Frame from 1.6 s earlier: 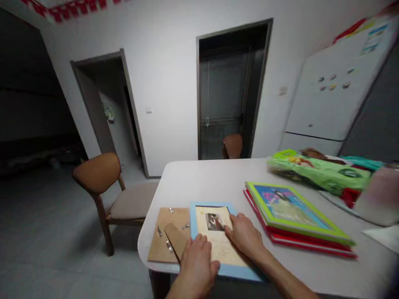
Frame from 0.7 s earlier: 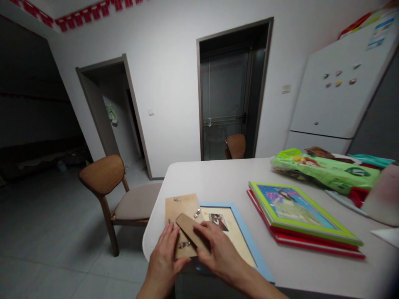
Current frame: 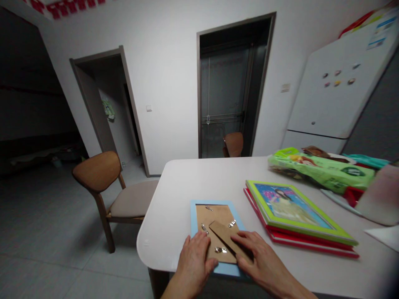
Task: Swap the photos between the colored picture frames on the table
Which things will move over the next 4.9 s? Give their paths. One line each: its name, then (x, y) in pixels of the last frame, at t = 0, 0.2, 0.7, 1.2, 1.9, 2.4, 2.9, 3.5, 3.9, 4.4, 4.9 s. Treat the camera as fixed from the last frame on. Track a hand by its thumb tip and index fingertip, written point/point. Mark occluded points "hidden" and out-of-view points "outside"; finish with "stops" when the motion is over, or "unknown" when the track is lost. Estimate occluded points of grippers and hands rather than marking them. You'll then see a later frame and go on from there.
light blue picture frame: (219, 234) (219, 234) (219, 231) (221, 234) (219, 234) (218, 233) (218, 235) (219, 235) (225, 235) (209, 219) (260, 189)
brown backing board with stand: (218, 232) (217, 230) (218, 231) (220, 232) (217, 229) (216, 226) (216, 231) (216, 234) (224, 234) (208, 216) hidden
left hand: (213, 262)/(211, 240) (212, 255)/(214, 243) (222, 276)/(216, 255) (223, 278)/(215, 251) (222, 278)/(214, 246) (223, 278)/(213, 242) (224, 281)/(215, 257) (223, 282)/(214, 244) (222, 277)/(221, 251) (215, 253)/(220, 224) (243, 196)/(235, 188)
right hand: (238, 254)/(229, 236) (239, 256)/(227, 239) (233, 226)/(229, 220) (235, 226)/(231, 228) (224, 258)/(216, 261) (216, 239)/(207, 233) (206, 229)/(204, 234) (210, 206)/(210, 207) (230, 205)/(226, 209) (248, 210)/(242, 205) (274, 205)/(266, 198)

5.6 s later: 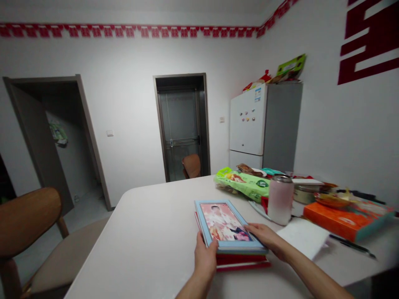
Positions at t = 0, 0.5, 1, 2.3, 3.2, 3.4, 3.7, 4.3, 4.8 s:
light blue picture frame: (224, 224) (204, 230) (159, 214) (137, 216) (159, 226) (160, 227) (158, 228) (152, 221) (172, 290)
brown backing board with stand: hidden hidden hidden hidden (140, 244) (139, 247) (133, 242) (161, 258) (200, 281)
pink portrait photo: (224, 223) (204, 228) (159, 212) hidden (163, 221) (165, 222) (164, 223) (162, 215) hidden
lime green picture frame: (217, 242) (207, 256) (162, 236) hidden (149, 227) stops
red picture frame: (236, 261) (210, 262) (164, 240) (140, 209) stops
left hand: (215, 241)/(208, 230) (189, 271)/(179, 240) (147, 245)/(143, 227) (123, 205)/(136, 230) (154, 245)/(156, 249) (152, 242)/(160, 245) (152, 233)/(153, 233) (160, 226)/(152, 222) outside
right hand: (244, 227)/(241, 232) (221, 234)/(216, 234) (176, 214)/(177, 211) (149, 204)/(150, 228) (163, 246)/(160, 236) (166, 253)/(159, 238) (167, 253)/(160, 243) (162, 249)/(156, 232) (211, 256)/(195, 267)

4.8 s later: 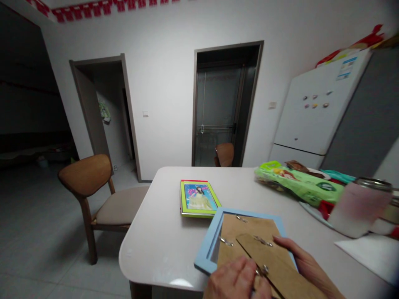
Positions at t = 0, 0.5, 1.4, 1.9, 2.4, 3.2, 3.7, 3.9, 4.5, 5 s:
light blue picture frame: (244, 247) (218, 268) (210, 254) (209, 254) (209, 254) (209, 254) (209, 254) (209, 254) (214, 259) (213, 257)
brown backing board with stand: (254, 252) (224, 269) (213, 253) (209, 252) (211, 255) (190, 254) (155, 251) stops
left hand: (257, 289)/(267, 277) (238, 297)/outside (186, 225)/(183, 213) (196, 264)/(190, 240) (194, 257)/(200, 251) (173, 242)/(172, 246) (143, 241)/(140, 238) (143, 246)/(141, 235) outside/(200, 264) outside/(209, 274)
right hand: (267, 236)/(244, 240) (233, 246)/(228, 234) (228, 262)/(224, 250) (228, 288)/(220, 254) (225, 275)/(218, 255) (227, 264)/(221, 249) (229, 281)/(224, 256) (234, 268)/(232, 250) (235, 260)/(233, 245) outside/(229, 266)

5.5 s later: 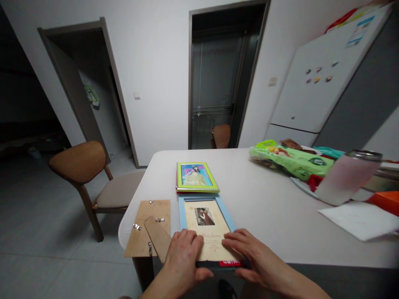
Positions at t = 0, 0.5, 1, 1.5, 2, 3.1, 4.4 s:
cream printed paper insert: (208, 229) (209, 235) (206, 236) (208, 236) (209, 236) (206, 230) (213, 171)
left hand: (212, 281)/(204, 244) (208, 271)/(202, 258) (206, 277)/(201, 259) (203, 272)/(200, 258) (200, 253)/(201, 255) (210, 263)/(199, 228) (184, 213)/(183, 202)
right hand: (239, 273)/(222, 246) (237, 262)/(223, 249) (227, 254)/(216, 239) (206, 200)/(201, 194) (229, 231)/(222, 222) (228, 226)/(219, 210) (218, 200)/(213, 190)

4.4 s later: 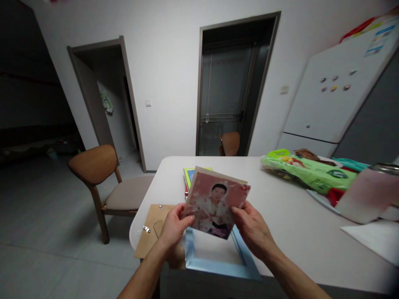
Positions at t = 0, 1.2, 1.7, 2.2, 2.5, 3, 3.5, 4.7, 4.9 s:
cream printed paper insert: (228, 177) hidden hidden (261, 218) (225, 221) (216, 227) (215, 226) (212, 231) (215, 230)
pink portrait photo: (215, 205) (216, 220) (216, 217) (242, 230) hidden hidden hidden hidden hidden
left hand: (196, 217)/(194, 206) (206, 222)/(205, 220) (205, 221)/(205, 218) (223, 235)/(223, 231) (199, 228)/(200, 221) (201, 246)/(199, 229) (203, 250)/(200, 229) (179, 258)/(180, 231) (150, 264)/(154, 234)
right hand: (229, 207)/(224, 197) (227, 214)/(221, 207) unknown

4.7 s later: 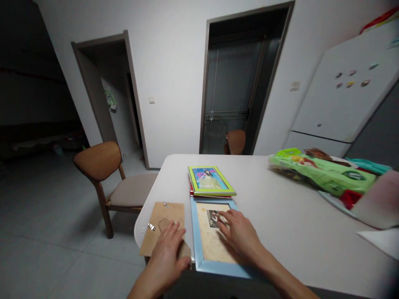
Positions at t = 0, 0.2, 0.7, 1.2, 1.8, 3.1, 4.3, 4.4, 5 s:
brown backing board with stand: (164, 228) (168, 231) (182, 227) (221, 231) stops
left hand: (185, 258)/(186, 230) (155, 263)/(160, 232) (169, 255)/(172, 229) (217, 265)/(214, 238) (227, 279)/(222, 256) (225, 281)/(219, 259) (222, 282)/(217, 261) stops
right hand: (218, 221)/(217, 217) (185, 239)/(186, 228) (194, 252)/(187, 232) (243, 255)/(232, 240) (237, 248)/(230, 238) (240, 225)/(234, 226) (229, 258)/(224, 258) (228, 256)/(223, 257) (232, 279)/(221, 261)

